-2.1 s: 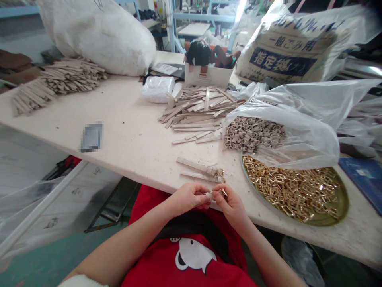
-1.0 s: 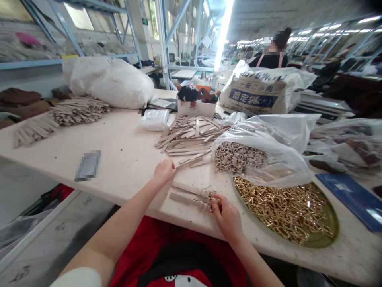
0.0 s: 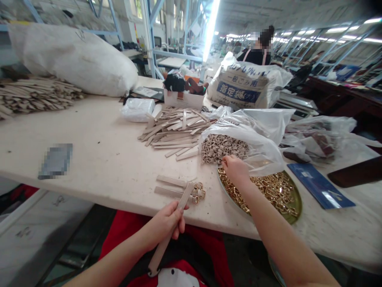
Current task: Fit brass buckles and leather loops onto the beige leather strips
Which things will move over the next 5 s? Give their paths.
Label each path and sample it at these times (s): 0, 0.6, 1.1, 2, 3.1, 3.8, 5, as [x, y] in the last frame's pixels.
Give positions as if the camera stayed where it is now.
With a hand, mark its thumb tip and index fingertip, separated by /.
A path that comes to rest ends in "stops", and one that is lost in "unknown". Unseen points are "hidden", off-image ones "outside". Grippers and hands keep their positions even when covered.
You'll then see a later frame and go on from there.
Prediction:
beige leather strip: [173, 226] [175, 212] [174, 208] [174, 211] [177, 212] [180, 206] [173, 200]
small beige leather loop: hidden hidden [212, 163] [201, 187] [195, 199] hidden hidden
brass buckle: hidden hidden hidden hidden hidden [221, 175] [191, 200]
left hand: [187, 211]/[188, 214] [186, 195]/[188, 200] [185, 196]/[188, 197] [186, 199]/[190, 204] [187, 212]/[192, 211] [190, 199]/[191, 205] [189, 196]/[187, 196]
right hand: [223, 163]/[224, 162] [212, 165]/[212, 160] [212, 165]/[211, 167] [203, 185]/[204, 183] [195, 202]/[193, 195] [224, 179]/[225, 179] [189, 207]/[188, 204]

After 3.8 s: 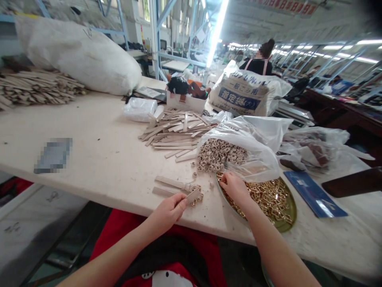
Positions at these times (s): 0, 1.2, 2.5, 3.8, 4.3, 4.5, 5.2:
beige leather strip: [179, 206] [173, 201] [173, 204] [178, 214] [182, 213] stops
brass buckle: [220, 179] [190, 201] [190, 201] [193, 204] [190, 206] [187, 207] [189, 210]
left hand: [189, 201]/[190, 207] [188, 198]/[186, 197] [184, 199]/[183, 207] [192, 210]/[192, 216] [193, 211]/[189, 215] [191, 212]/[187, 217] [190, 214]/[187, 219]
right hand: [222, 182]/[223, 182] [188, 208]/[186, 205] [193, 202]/[192, 197] [198, 203]/[196, 202] [197, 204]/[196, 213] [196, 207]/[195, 215] [196, 207]/[194, 212]

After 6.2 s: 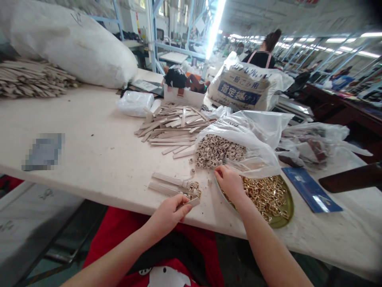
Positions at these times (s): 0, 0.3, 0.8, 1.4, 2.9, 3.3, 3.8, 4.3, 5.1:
beige leather strip: [179, 210] [174, 208] [173, 199] [173, 206] [176, 210] [175, 208] [178, 212] [175, 215] [175, 219]
brass buckle: hidden hidden hidden hidden hidden [184, 205] [187, 211] [194, 208] [195, 215]
small beige leather loop: [215, 171] [209, 177] [190, 195] [191, 198] [190, 200] [185, 209] [186, 216] [184, 213] [181, 218]
left hand: [191, 205]/[188, 209] [187, 202]/[186, 206] [184, 194]/[182, 200] [183, 203]/[183, 208] [182, 207]/[186, 202] [182, 208]/[182, 201] [186, 214]/[183, 211] [183, 217]/[182, 216] [184, 221]/[184, 219]
right hand: [216, 173]/[215, 174] [209, 181]/[208, 180] [193, 194]/[189, 190] [192, 196]/[189, 192] [192, 200]/[189, 197] [192, 201]/[187, 203] [189, 211]/[188, 214] [188, 206]/[194, 213] [187, 215]/[188, 214]

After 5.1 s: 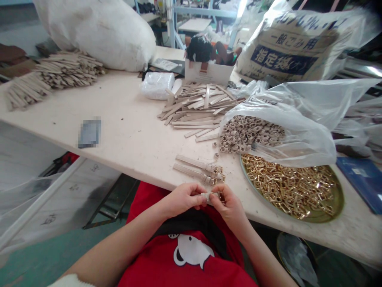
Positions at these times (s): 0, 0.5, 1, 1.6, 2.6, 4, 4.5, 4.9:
bunch of buckled beige straps: [199, 170] [199, 170] [199, 170] [202, 172] [120, 120] stops
beige leather strip: [199, 197] [201, 206] [204, 198] [202, 170] hidden hidden hidden hidden
brass buckle: [220, 196] [219, 206] [220, 202] [220, 173] hidden hidden hidden hidden
small beige leather loop: [205, 197] [207, 207] [209, 198] hidden hidden hidden hidden hidden
beige leather strip: hidden hidden hidden hidden hidden [208, 166] [201, 191] [200, 192]
left hand: [210, 200]/[208, 199] [212, 208]/[212, 208] [212, 204]/[212, 197] [203, 178]/[208, 160] [134, 125]/[134, 119] [213, 165]/[213, 168] [215, 179]/[219, 173] [213, 179]/[219, 175]
right hand: [211, 195]/[212, 194] [213, 205]/[210, 207] [213, 198]/[211, 198] [224, 171]/[220, 168] [212, 178]/[212, 168] [250, 156]/[250, 156] [238, 150]/[240, 148] [234, 153]/[235, 154]

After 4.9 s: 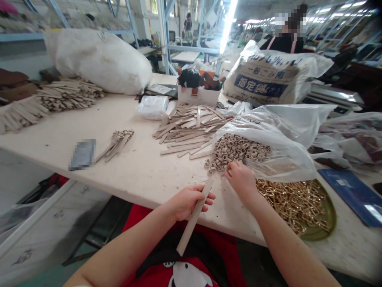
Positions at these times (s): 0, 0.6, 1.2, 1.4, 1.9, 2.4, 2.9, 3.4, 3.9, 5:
beige leather strip: [195, 215] [192, 196] [194, 200] [196, 202] [202, 202] [200, 200] [200, 200] [195, 201] [196, 208] [195, 204]
small beige leather loop: [228, 170] [214, 186] [212, 192] [211, 195] hidden hidden hidden hidden hidden hidden
brass buckle: hidden hidden hidden hidden hidden [245, 182] [218, 194] [210, 200] [210, 199] [201, 199]
left hand: [207, 201]/[213, 195] [206, 190]/[206, 195] [206, 196]/[203, 202] [209, 200]/[206, 207] [206, 200]/[207, 190] [210, 199]/[211, 202] [214, 192]/[212, 196] [210, 196]/[208, 197] [210, 198]/[207, 200] [205, 204]/[205, 206]
right hand: [227, 171]/[228, 171] [216, 186]/[212, 180] [210, 193]/[207, 190] [209, 197]/[205, 194] [213, 197]/[209, 203] [247, 183]/[248, 186] [221, 193]/[220, 188] [212, 200]/[210, 192] [212, 199]/[212, 192] [209, 200]/[208, 200]

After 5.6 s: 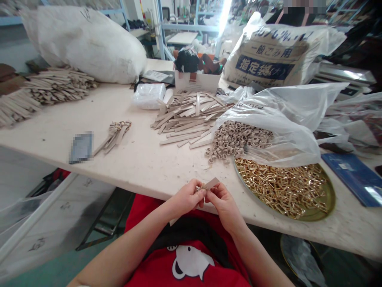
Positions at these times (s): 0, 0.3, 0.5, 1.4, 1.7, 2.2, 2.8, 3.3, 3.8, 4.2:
beige leather strip: [195, 199] [197, 196] [198, 195] [196, 196] [196, 198] [198, 199] [199, 191] [192, 185] [193, 187] [193, 189]
small beige leather loop: hidden hidden hidden hidden hidden hidden hidden [220, 163] [212, 179] [212, 182]
left hand: [207, 192]/[204, 193] [207, 192]/[203, 196] [208, 191]/[204, 196] [207, 192]/[201, 197] [207, 192]/[201, 198] [207, 196]/[201, 200] [211, 190]/[209, 188] [205, 175]/[202, 180] [203, 181]/[200, 187] [203, 184]/[201, 189]
right hand: [206, 190]/[206, 189] [210, 189]/[213, 188] [211, 188]/[213, 187] [206, 195]/[206, 192] [207, 195]/[209, 191] [208, 195]/[209, 196] [224, 181]/[221, 180] [220, 164]/[216, 165] [213, 178]/[210, 182] [214, 179]/[215, 183]

